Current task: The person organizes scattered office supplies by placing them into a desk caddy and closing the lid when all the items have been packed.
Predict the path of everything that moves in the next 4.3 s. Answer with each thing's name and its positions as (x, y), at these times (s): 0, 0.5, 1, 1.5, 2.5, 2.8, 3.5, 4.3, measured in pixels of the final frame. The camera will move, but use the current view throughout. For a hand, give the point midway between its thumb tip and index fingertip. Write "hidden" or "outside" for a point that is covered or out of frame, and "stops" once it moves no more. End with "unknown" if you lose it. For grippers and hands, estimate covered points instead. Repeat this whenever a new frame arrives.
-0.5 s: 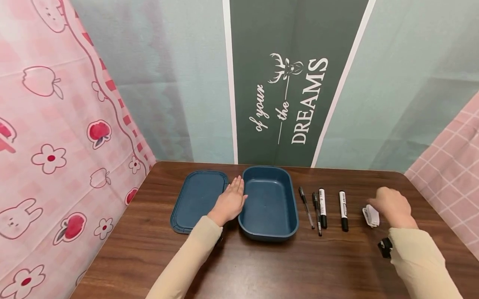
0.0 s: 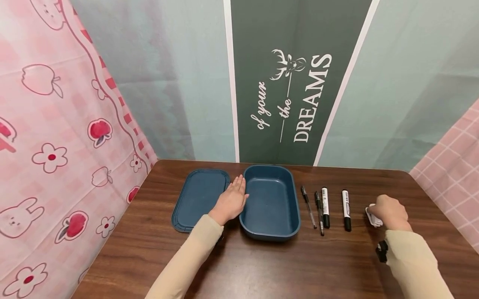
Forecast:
small white stapler: (373, 217) (373, 215) (373, 215) (371, 214) (361, 203) (342, 191) (285, 182) (262, 188)

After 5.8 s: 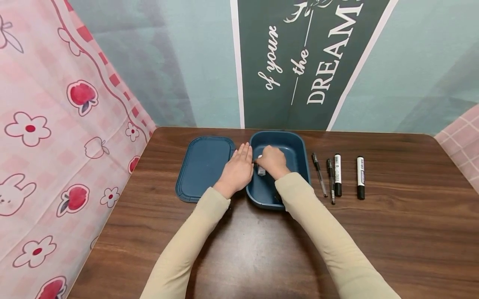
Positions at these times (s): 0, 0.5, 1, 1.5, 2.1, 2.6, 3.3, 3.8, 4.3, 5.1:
right hand: (264, 164) (265, 162) (270, 155) (271, 146) (276, 138) (299, 135) (327, 138) (342, 143) (357, 148) (372, 166)

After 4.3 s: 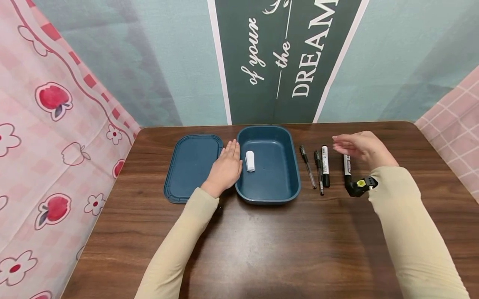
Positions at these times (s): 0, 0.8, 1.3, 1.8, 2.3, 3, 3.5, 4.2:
right hand: (342, 138) (357, 155) (357, 160) stops

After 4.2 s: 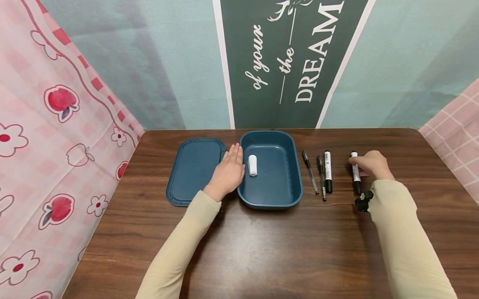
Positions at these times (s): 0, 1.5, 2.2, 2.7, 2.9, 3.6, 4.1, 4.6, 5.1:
white marker with black cap: (356, 173) (351, 169) (339, 163) (323, 159) (316, 159) (291, 160) (283, 157) (267, 162) (264, 172)
right hand: (362, 166) (359, 161) (350, 155) (329, 153) (321, 152) (296, 154) (288, 151) (273, 156) (269, 164)

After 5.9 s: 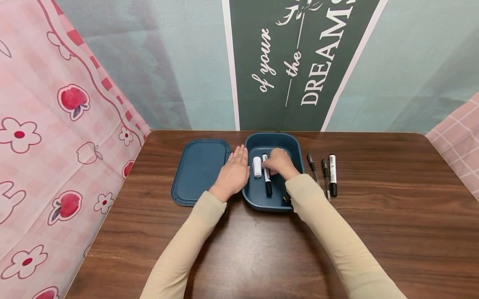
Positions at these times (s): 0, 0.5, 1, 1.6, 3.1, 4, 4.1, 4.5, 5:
right hand: (271, 167) (271, 168) (272, 167) (272, 167) (268, 152) (286, 142) (290, 141) (306, 146) (328, 153)

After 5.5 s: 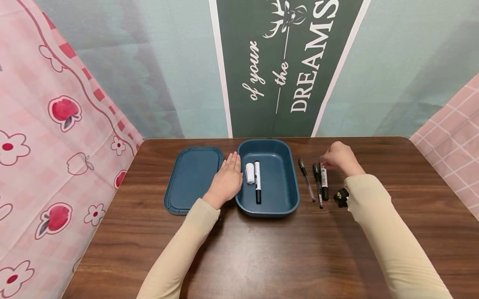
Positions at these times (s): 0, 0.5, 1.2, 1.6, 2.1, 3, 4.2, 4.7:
right hand: (334, 162) (336, 169) (332, 171) (331, 171) (329, 171) (332, 173) (335, 169) (336, 169)

